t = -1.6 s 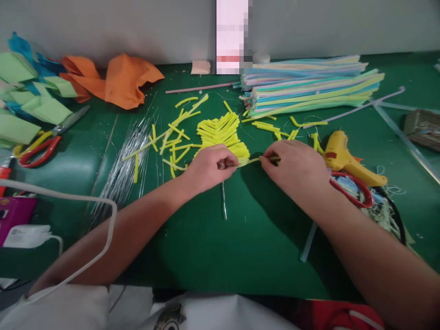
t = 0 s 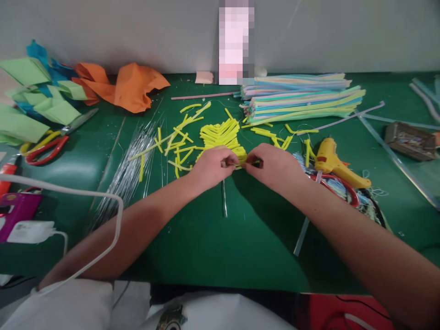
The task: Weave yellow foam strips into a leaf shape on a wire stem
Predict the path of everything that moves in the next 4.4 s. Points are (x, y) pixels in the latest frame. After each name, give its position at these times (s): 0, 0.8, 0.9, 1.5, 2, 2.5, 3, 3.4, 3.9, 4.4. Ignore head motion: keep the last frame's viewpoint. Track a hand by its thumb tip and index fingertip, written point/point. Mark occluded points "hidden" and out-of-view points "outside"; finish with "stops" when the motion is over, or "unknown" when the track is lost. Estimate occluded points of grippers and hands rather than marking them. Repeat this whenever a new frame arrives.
yellow woven leaf on wire stem: (223, 141) (224, 141) (227, 143) (239, 138) (245, 157) (253, 179) (245, 183) (242, 186) stops
long pale yellow strip: (242, 165) (245, 162) (248, 163) (260, 162) (253, 97) (236, 147) (232, 151) (233, 150) (230, 150) (229, 152)
left hand: (232, 169)/(237, 166) (228, 158)/(232, 159) (221, 154)/(227, 153) (221, 159)/(228, 151) (217, 135)/(215, 137) (222, 160)/(215, 166) (229, 153)/(230, 149) (232, 151)/(232, 155) (232, 150)/(230, 153) (230, 154)/(228, 155)
right hand: (246, 164)/(249, 165) (240, 154)/(239, 142) (241, 151)/(239, 142) (257, 136)/(255, 139) (265, 131)/(265, 120) (247, 154)/(242, 151) (236, 170)/(236, 166) (235, 173)/(235, 168) (233, 174)/(227, 172) (233, 174)/(229, 171)

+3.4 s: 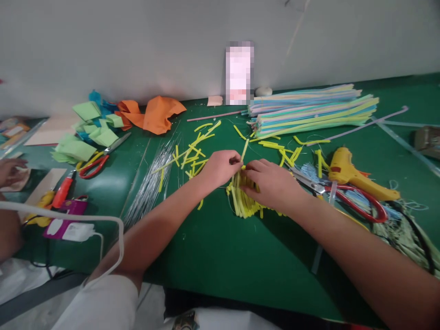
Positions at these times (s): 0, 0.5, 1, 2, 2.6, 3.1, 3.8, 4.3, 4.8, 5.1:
long pale yellow strip: (241, 162) (239, 163) (238, 164) (237, 180) (239, 187) (240, 179) (237, 182) (240, 174) stops
left hand: (241, 164)/(240, 167) (241, 162)/(239, 165) (239, 166)/(237, 167) (233, 181)/(235, 182) (233, 185)/(237, 187) (227, 176)/(227, 176) (229, 178)/(233, 175) (229, 180)/(232, 179) stops
right hand: (244, 184)/(245, 179) (243, 184)/(237, 183) (243, 185)/(239, 182) (242, 187)/(237, 172) (242, 185)/(237, 178) (241, 185)/(236, 175) (241, 184)/(235, 177) (244, 175)/(238, 177) stops

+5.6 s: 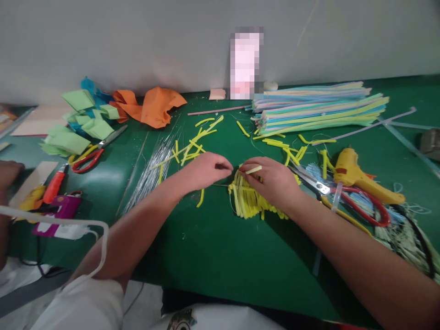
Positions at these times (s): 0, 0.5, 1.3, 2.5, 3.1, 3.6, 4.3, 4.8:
yellow woven leaf on wire stem: (256, 197) (269, 187) (270, 190) (268, 195) (266, 196) (266, 197) stops
long pale yellow strip: (245, 172) (278, 152) (273, 155) (262, 163) (261, 164) (250, 173) (248, 176) (247, 177)
left hand: (230, 171)/(234, 171) (222, 150)/(224, 147) (256, 173)/(253, 166) (245, 169)/(248, 164) (244, 169)/(248, 165) (246, 172)/(250, 167) stops
right hand: (244, 172)/(239, 173) (274, 153)/(267, 151) (271, 156)/(262, 151) (260, 156)/(259, 163) (260, 158)/(257, 159) (257, 162)/(258, 163) (258, 165)/(257, 166) (257, 166)/(256, 167)

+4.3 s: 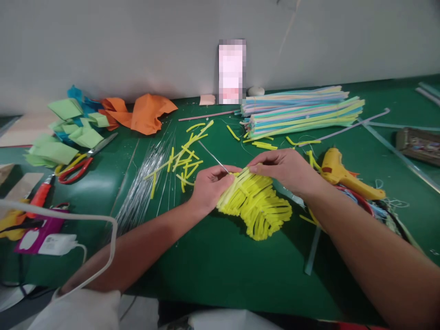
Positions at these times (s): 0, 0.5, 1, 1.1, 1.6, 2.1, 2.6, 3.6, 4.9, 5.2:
yellow woven leaf on wire stem: (256, 202) (256, 203) (261, 201) (264, 197) (267, 195) (268, 195) (266, 192) (261, 199) stops
long pale yellow strip: (238, 181) (238, 181) (238, 182) (242, 178) (245, 175) (246, 175) (246, 174) (241, 178) stops
left hand: (236, 178)/(241, 173) (237, 178)/(242, 173) (241, 176)/(240, 172) (241, 177)/(238, 173) (244, 187)/(236, 182) (241, 184)/(237, 181) (241, 179)/(236, 179) (239, 180)/(238, 172) (234, 183)/(235, 178) (238, 185)/(236, 178)
right hand: (247, 169)/(247, 169) (246, 170)/(246, 171) (248, 169)/(252, 170) (250, 165)/(255, 166) (252, 163)/(257, 164) (253, 161)/(259, 162) (256, 158)/(262, 159) (247, 168)/(247, 167) stops

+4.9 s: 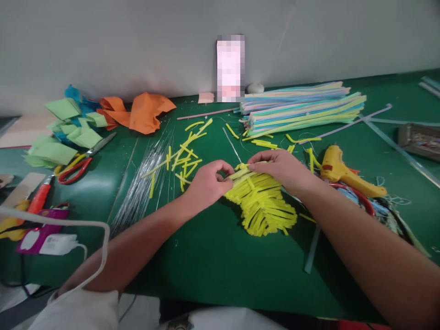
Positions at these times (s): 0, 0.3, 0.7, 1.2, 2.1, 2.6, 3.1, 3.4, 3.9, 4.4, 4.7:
long pale yellow strip: (240, 177) (240, 177) (238, 179) (240, 185) (240, 186) (239, 186) (240, 187) (240, 187) (238, 188) (235, 189) (233, 186)
left hand: (233, 182)/(234, 177) (237, 183)/(235, 177) (236, 180)/(236, 177) (240, 186)/(237, 183) (241, 191)/(240, 185) (239, 195)/(237, 190) (240, 194)/(236, 192) (238, 196)/(236, 193) (239, 190)/(237, 192) stops
right hand: (246, 167)/(248, 168) (246, 166)/(248, 168) (246, 166)/(246, 168) (245, 166)/(244, 167) (244, 169)/(244, 168) (243, 170)/(243, 169) (243, 170)/(244, 168) (243, 170)/(244, 169) (243, 170)/(243, 169) (240, 190)/(243, 191) (238, 195)/(240, 198)

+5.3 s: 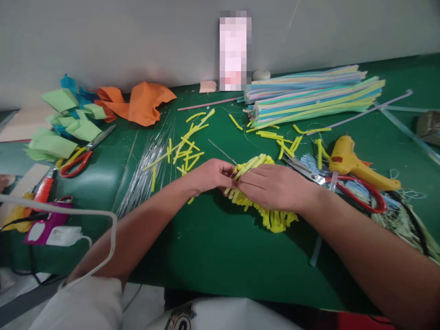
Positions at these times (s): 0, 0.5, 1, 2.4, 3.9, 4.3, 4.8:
yellow woven leaf on wire stem: (264, 199) (264, 198) (264, 197) (265, 197) (263, 189) stops
left hand: (240, 189)/(238, 184) (242, 190)/(239, 183) (239, 187)/(243, 183) (240, 188)/(241, 179) stops
right hand: (244, 190)/(245, 192) (244, 188)/(245, 191) (245, 186)/(247, 189) (246, 188)/(246, 189) (245, 178)/(248, 181) (245, 181)/(250, 184) (246, 181)/(250, 185)

